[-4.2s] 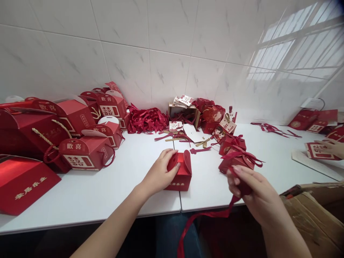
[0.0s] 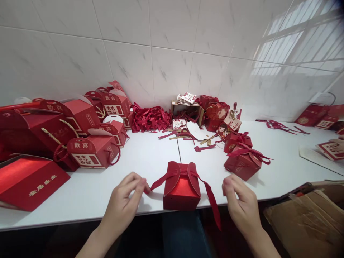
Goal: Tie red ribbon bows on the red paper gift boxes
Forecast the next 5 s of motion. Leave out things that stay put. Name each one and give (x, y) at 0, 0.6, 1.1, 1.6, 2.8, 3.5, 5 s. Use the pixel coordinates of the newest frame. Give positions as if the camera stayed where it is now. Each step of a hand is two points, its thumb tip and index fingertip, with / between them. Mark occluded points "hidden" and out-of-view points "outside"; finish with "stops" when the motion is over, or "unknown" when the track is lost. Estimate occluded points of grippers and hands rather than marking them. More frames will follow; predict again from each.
shiny red gift box with gold lettering: (181, 187) (181, 187) (181, 187) (181, 187) (181, 187) (181, 188) (183, 200)
red satin ribbon: (183, 173) (183, 168) (182, 167) (182, 167) (186, 149) (181, 174) (184, 179)
left hand: (146, 179)/(150, 191) (134, 144)/(140, 140) (168, 107)/(168, 103) (189, 100)/(188, 98) (153, 137)/(147, 137) (171, 173)/(167, 169) (176, 181)/(184, 188)
right hand: (223, 179)/(222, 195) (233, 156)/(225, 155) (228, 113)/(221, 107) (213, 109)/(205, 110) (236, 152)/(228, 150) (204, 170)/(197, 164) (187, 182)/(182, 189)

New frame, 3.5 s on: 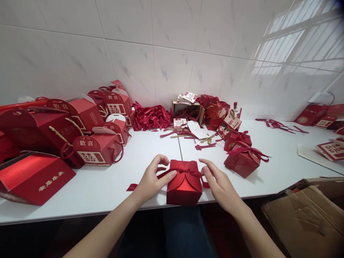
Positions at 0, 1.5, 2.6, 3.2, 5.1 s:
shiny red gift box with gold lettering: (184, 183) (186, 194) (180, 192) (181, 192) (255, 142)
red satin ribbon: (183, 171) (186, 175) (180, 179) (181, 180) (260, 132)
left hand: (174, 170)/(169, 166) (179, 178)/(186, 184) (176, 170)/(172, 181) (169, 172)/(163, 179) (103, 148)/(79, 143)
right hand: (205, 167)/(198, 161) (189, 178)/(185, 184) (203, 177)/(205, 179) (207, 185)/(209, 186) (224, 172)/(225, 165)

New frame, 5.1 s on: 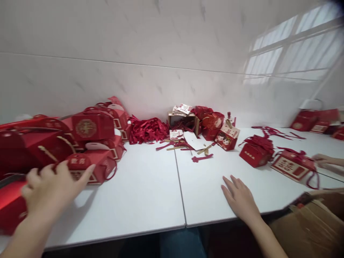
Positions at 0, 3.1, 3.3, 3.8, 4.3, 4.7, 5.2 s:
red gift box with red cord handle: (90, 166) (160, 162) (161, 159) (160, 161) (161, 160) (161, 158) (161, 156)
red satin ribbon: hidden hidden (211, 149) (196, 158) (191, 156) (190, 155) (176, 155)
left hand: (93, 167)/(69, 162) (149, 171)/(152, 153) (149, 154)/(150, 139) (157, 161)/(161, 153) (160, 158)/(165, 151) (170, 145)/(167, 150) (162, 128)/(160, 135)

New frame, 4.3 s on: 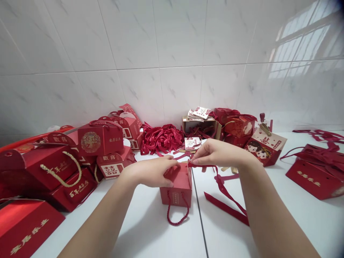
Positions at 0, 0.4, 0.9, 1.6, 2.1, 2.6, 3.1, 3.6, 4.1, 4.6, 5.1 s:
red gift box with red cord handle: (176, 186) (175, 187) (175, 184) (174, 184) (177, 183) (175, 187) (176, 188) (177, 185) (177, 188) (174, 193) (170, 193)
red satin ribbon: (221, 186) (218, 183) (198, 185) (201, 165) (208, 181) (197, 189) (196, 190) (198, 184) (185, 168) (177, 172) (170, 175)
left hand: (174, 182)/(182, 169) (188, 164)/(184, 170) (176, 144)/(174, 152) (169, 173)/(161, 174) (166, 167)/(167, 161) (165, 169)/(165, 164) (169, 164)/(170, 168) (144, 130)/(146, 133) (165, 153)/(165, 156) (163, 169)/(156, 181) (158, 176)/(149, 183)
right hand: (194, 164)/(195, 171) (192, 167)/(189, 171) (186, 157)/(182, 155) (271, 112)/(261, 118) (205, 158)/(212, 167) (174, 162)/(179, 167) (172, 163)/(176, 169) (172, 157)/(174, 161) (196, 160)/(199, 168) (183, 171)/(190, 174) (186, 179)/(197, 181)

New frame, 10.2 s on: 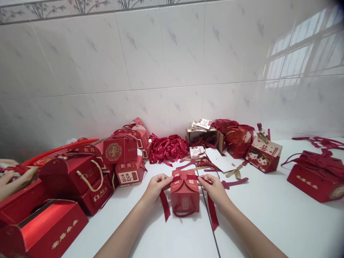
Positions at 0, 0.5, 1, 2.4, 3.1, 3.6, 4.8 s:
left hand: (173, 178)/(162, 185) (173, 177)/(162, 185) (173, 176)/(162, 185) (174, 177)/(163, 185) (175, 177)/(163, 185) (175, 177)/(163, 185) (164, 171)/(157, 178)
right hand: (196, 177)/(206, 185) (196, 176)/(205, 184) (196, 175)/(207, 184) (197, 176)/(209, 184) (196, 176)/(208, 184) (196, 176)/(207, 184) (205, 170)/(212, 172)

